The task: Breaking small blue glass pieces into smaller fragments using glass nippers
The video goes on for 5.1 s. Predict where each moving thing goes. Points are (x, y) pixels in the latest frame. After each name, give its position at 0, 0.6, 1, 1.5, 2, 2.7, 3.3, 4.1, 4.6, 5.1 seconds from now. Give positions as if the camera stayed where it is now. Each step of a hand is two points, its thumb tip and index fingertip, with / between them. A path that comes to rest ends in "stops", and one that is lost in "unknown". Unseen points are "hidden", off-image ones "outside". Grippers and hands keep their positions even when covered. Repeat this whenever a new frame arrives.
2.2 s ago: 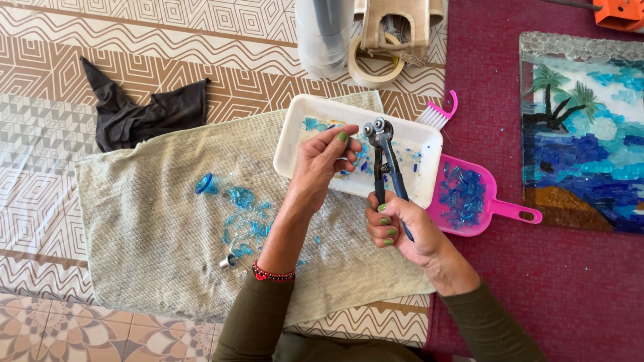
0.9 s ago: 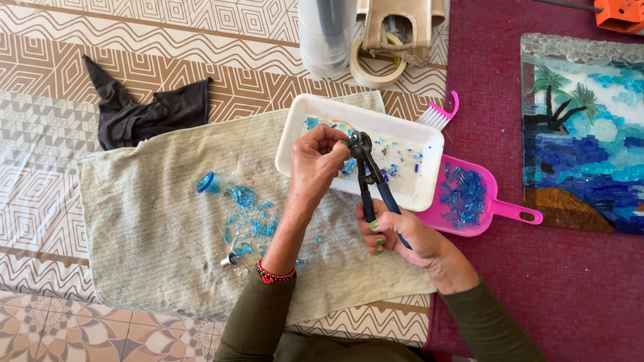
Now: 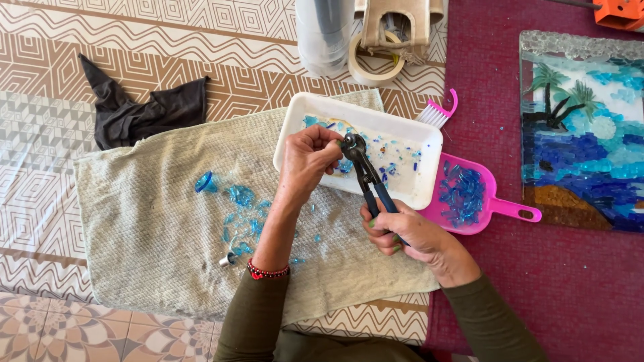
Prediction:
wheeled glass nippers with blue handles: (364, 173) (369, 168) (368, 170) (367, 170) (377, 163) (378, 164) (378, 164) (374, 168) (370, 173) (369, 173)
small blue glass shard: (341, 142) (349, 134) (348, 135) (346, 135) (353, 132) (352, 133) (350, 132) (348, 134) (346, 141) (346, 141)
left hand: (338, 146)/(342, 141) (341, 138)/(347, 133) (342, 139)/(346, 135) (340, 141)/(344, 137) (348, 137)/(351, 130) (349, 137)/(348, 130) (346, 137)/(344, 128) (344, 137)/(342, 132) (342, 142)/(341, 139) (342, 143)/(341, 140)
right hand: (370, 228)/(363, 219) (378, 219)/(352, 210) (378, 221)/(352, 211) (372, 221)/(359, 217) (381, 210)/(367, 207) (378, 214)/(367, 207) (378, 217)/(368, 207) (378, 225)/(365, 212) (382, 235)/(361, 217) (381, 233)/(362, 218)

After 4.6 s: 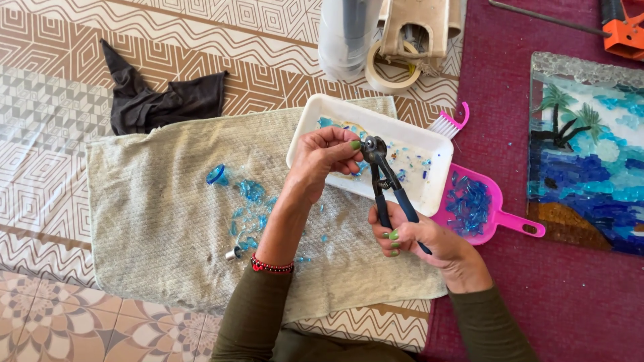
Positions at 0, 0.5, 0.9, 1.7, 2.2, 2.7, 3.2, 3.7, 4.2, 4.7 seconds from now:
wheeled glass nippers with blue handles: (383, 177) (383, 177) (382, 176) (391, 169) (396, 167) (450, 190) (434, 188) (404, 194) (403, 187) (399, 182)
left hand: (358, 145)/(357, 142) (358, 145)/(357, 143) (357, 144)/(356, 142) (363, 142)/(362, 137) (347, 130)/(363, 124) (412, 141)/(414, 128) (346, 188)/(367, 164) (246, 234)/(241, 231) (273, 201)/(271, 200) (288, 191)/(288, 191)
right hand: (392, 239)/(371, 220) (391, 236)/(372, 221) (384, 235)/(372, 223) (395, 220)/(382, 211) (397, 219)/(383, 208) (436, 266)/(419, 246) (430, 268)/(408, 246) (401, 267)/(381, 247) (402, 259)/(383, 240) (399, 262)/(374, 230)

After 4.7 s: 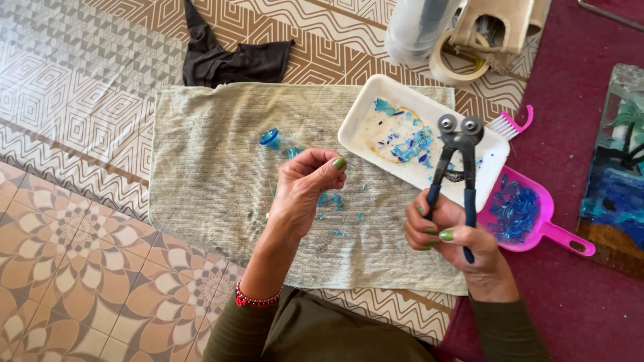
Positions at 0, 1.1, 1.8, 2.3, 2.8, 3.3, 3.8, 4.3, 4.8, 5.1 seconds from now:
wheeled glass nippers with blue handles: (457, 167) (397, 183) (396, 182) (393, 184) (401, 179) (403, 176) (411, 174) (412, 174) (396, 187) (397, 187)
small blue glass shard: hidden (380, 149) (376, 148) (375, 150) (399, 159) hidden hidden hidden hidden hidden
left hand: (341, 161)/(339, 162) (376, 149)/(372, 153) (372, 149)/(369, 153) (368, 149)/(364, 153) (401, 165)/(394, 160) (517, 200)/(550, 184) (284, 186)/(281, 187) (280, 181)/(280, 180) (351, 161)/(357, 157) (356, 165)/(359, 147)
right hand: (443, 244)/(420, 212) (388, 237)/(381, 226) (389, 236)/(383, 226) (387, 236)/(381, 228) (394, 230)/(387, 221) (399, 232)/(393, 225) (411, 229)/(394, 216) (407, 233)/(393, 217) (397, 247)/(382, 229) (399, 249)/(383, 230)

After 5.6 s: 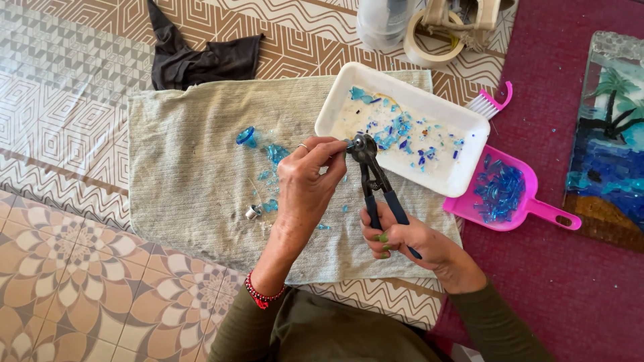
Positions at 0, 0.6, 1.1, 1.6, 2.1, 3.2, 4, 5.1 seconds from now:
wheeled glass nippers with blue handles: (372, 178) (376, 174) (382, 168) (414, 153) (495, 160) (478, 148) (371, 183) (399, 181)
small blue glass shard: (349, 146) (356, 142) (369, 140) (365, 143) (403, 109) (411, 109) hidden (380, 138)
left hand: (339, 150)/(347, 145) (348, 143)/(355, 141) (363, 141)/(369, 136) (363, 145)/(359, 131) (399, 116)/(395, 105) (408, 113)/(404, 104) (343, 85)/(341, 77) (373, 139)/(374, 136)
right hand: (381, 242)/(363, 225) (381, 233)/(367, 221) (391, 218)/(382, 209) (400, 204)/(392, 191) (450, 195)/(448, 173) (430, 207)/(431, 183) (349, 236)/(352, 224) (402, 238)/(385, 220)

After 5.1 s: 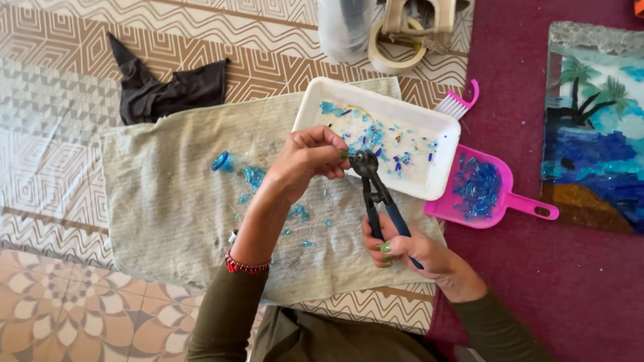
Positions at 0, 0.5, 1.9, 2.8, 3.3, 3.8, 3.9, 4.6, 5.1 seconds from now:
wheeled glass nippers with blue handles: (374, 191) (377, 191) (380, 182) (383, 185) (372, 188) (369, 190) (369, 190) (385, 186) (370, 169)
small blue glass shard: (350, 152) (353, 154) (371, 150) hidden hidden hidden hidden hidden hidden
left hand: (343, 154)/(345, 150) (348, 155)/(348, 150) (368, 155)/(369, 147) (234, 187)/(239, 177) (242, 203)/(238, 204) (276, 221)/(265, 220) (275, 221)/(267, 221) (313, 214)/(309, 185) (425, 208)/(440, 186)
right hand: (383, 248)/(366, 231) (386, 251)/(367, 231) (392, 231)/(377, 223) (400, 241)/(378, 233) (389, 244)/(369, 238) (386, 244)/(366, 238) (386, 244)/(367, 238) (399, 252)/(371, 230) (387, 249)/(370, 236)

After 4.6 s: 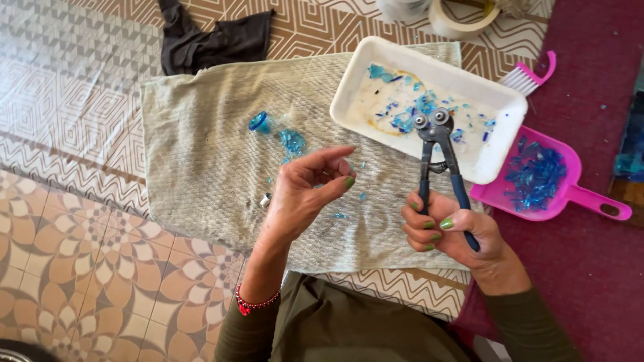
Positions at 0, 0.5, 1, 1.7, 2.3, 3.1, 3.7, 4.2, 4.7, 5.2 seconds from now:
wheeled glass nippers with blue handles: (439, 159) (416, 143) (446, 160) (439, 158) (437, 159) (438, 160) (437, 163) (421, 173) stops
small blue glass shard: hidden hidden hidden hidden hidden (336, 176) (367, 158) (399, 139) (416, 130) (413, 128)
left hand: (354, 183)/(352, 151) (483, 187)/(505, 164) (357, 126)/(375, 119) (321, 184)/(340, 179) (335, 181)/(334, 178) (345, 173)/(345, 174) (362, 166)/(366, 166) (391, 143)/(397, 143) (408, 134)/(414, 134) (407, 134)/(413, 132)
right hand: (446, 231)/(415, 206) (424, 229)/(407, 214) (448, 224)/(425, 208) (444, 225)/(420, 210) (439, 231)/(411, 205) (439, 232)/(412, 206) (436, 233)/(411, 208) (423, 241)/(401, 216) (424, 241)/(406, 219) (417, 231)/(406, 216)

